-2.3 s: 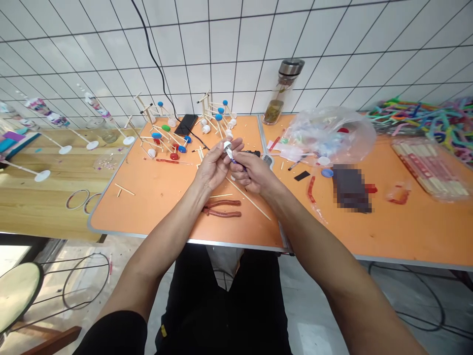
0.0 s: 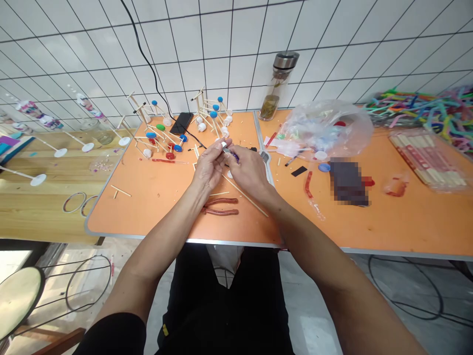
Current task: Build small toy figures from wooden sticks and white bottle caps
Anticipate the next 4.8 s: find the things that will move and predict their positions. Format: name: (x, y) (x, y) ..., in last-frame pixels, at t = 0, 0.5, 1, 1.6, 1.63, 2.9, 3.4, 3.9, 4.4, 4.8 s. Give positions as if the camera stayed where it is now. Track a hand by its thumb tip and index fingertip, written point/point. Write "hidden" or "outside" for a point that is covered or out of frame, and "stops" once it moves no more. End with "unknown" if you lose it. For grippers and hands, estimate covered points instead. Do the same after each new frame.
purple craft knife: (234, 155) (221, 154) (224, 151) (224, 153) (224, 153) (228, 156) (226, 151) (228, 153) stops
left hand: (221, 144)/(222, 135) (215, 148)/(223, 134) (215, 135)/(222, 139) (220, 136)/(223, 144) (220, 137)/(223, 145) (217, 137)/(226, 129) (222, 138)/(225, 140) (219, 135)/(228, 137) (224, 137)/(221, 148) (225, 134)/(225, 145)

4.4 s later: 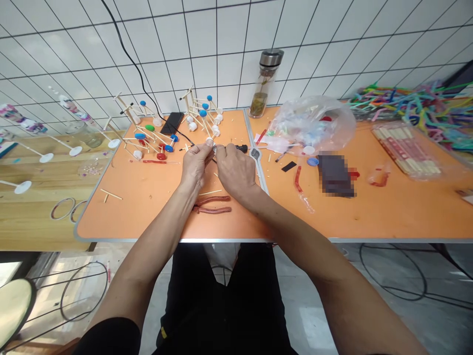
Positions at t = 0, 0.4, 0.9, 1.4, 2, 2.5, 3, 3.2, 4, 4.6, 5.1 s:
white bottle cap: (211, 144) (213, 141) (211, 144) (203, 142) (206, 140) (202, 139) (209, 142) (211, 143) (215, 141) (215, 142) (211, 144)
purple craft knife: (218, 153) (219, 154) (218, 150) (226, 141) (255, 136) (224, 135) (216, 147) (218, 147) (221, 152) (218, 152) (222, 153)
left hand: (213, 136)/(211, 147) (213, 133)/(214, 143) (216, 135)/(211, 148) (196, 132)/(206, 139) (199, 135)/(212, 136) (196, 135)/(206, 134) (204, 133)/(212, 139) (206, 133)/(213, 140) (211, 138)/(214, 138) (213, 138)/(214, 142) (206, 140)/(215, 137)
right hand: (222, 154)/(218, 155) (215, 150)/(211, 161) (219, 153)/(219, 154) (229, 144)/(229, 147) (256, 141)/(254, 143) (224, 136)/(221, 140) (225, 153)/(220, 147) (226, 153)/(220, 148) (215, 148)/(218, 157) (213, 149)/(217, 157) (213, 152)/(214, 158)

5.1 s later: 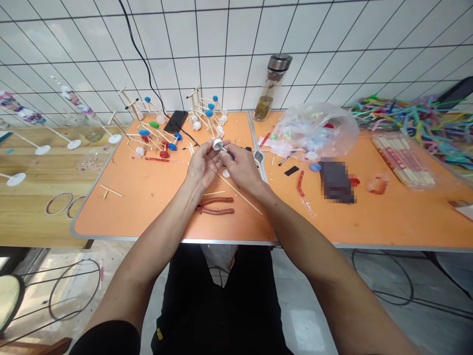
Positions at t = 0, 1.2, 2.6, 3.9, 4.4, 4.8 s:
left hand: (213, 140)/(222, 137) (221, 141)/(223, 140) (221, 141)/(220, 140) (223, 141)/(223, 142) (221, 141)/(222, 142) (219, 141)/(220, 141)

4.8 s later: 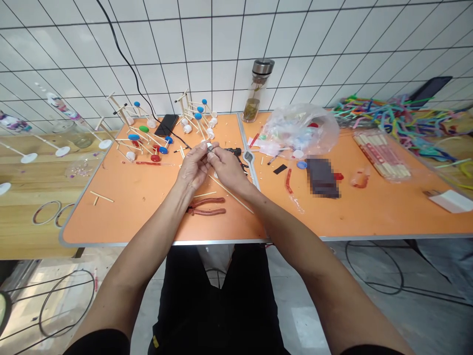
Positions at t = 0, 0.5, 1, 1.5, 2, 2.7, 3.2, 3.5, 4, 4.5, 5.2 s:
left hand: (208, 143)/(209, 144) (212, 144)/(208, 150) (206, 147)/(209, 143) (209, 145)/(209, 142) (212, 146)/(209, 146) (198, 134)/(203, 136) (204, 140)/(209, 141) (210, 144)/(209, 141) stops

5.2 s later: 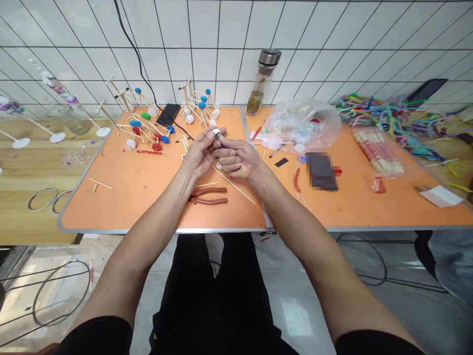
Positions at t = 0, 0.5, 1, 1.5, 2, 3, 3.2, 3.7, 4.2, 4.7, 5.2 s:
white bottle cap: (217, 132) (213, 136) (200, 130) (202, 128) (200, 126) (197, 127) (196, 125) (204, 130) (212, 134) stops
purple craft knife: (222, 145) (239, 145) (253, 145) (263, 145) stops
short wooden stick: (207, 184) (207, 184) (207, 184) (207, 184) (207, 184) (206, 182) (210, 167) (216, 142) (219, 142) stops
left hand: (216, 131)/(214, 129) (214, 132)/(208, 134) (194, 116)/(196, 123) (197, 118)/(199, 123) (193, 118)/(196, 120) (192, 119)/(194, 122) (191, 119)/(193, 122) (200, 124)/(202, 126) (208, 131)/(208, 133) stops
right hand: (213, 135)/(217, 147) (217, 146)/(215, 144) (261, 132)/(260, 134) (213, 144)/(214, 151) outside/(130, 347) (215, 177)/(216, 181) (221, 168)/(221, 171) (221, 144)/(216, 147) (222, 142)/(219, 140) stops

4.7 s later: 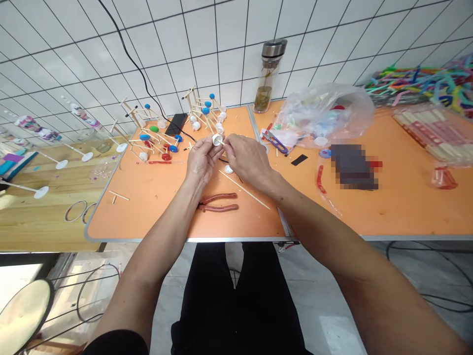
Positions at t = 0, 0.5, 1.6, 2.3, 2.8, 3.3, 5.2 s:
left hand: (211, 137)/(214, 139) (213, 137)/(214, 138) (212, 138)/(215, 137) (215, 136)/(216, 138) (218, 137)/(221, 136) (217, 139)/(222, 138) (221, 140)/(226, 141)

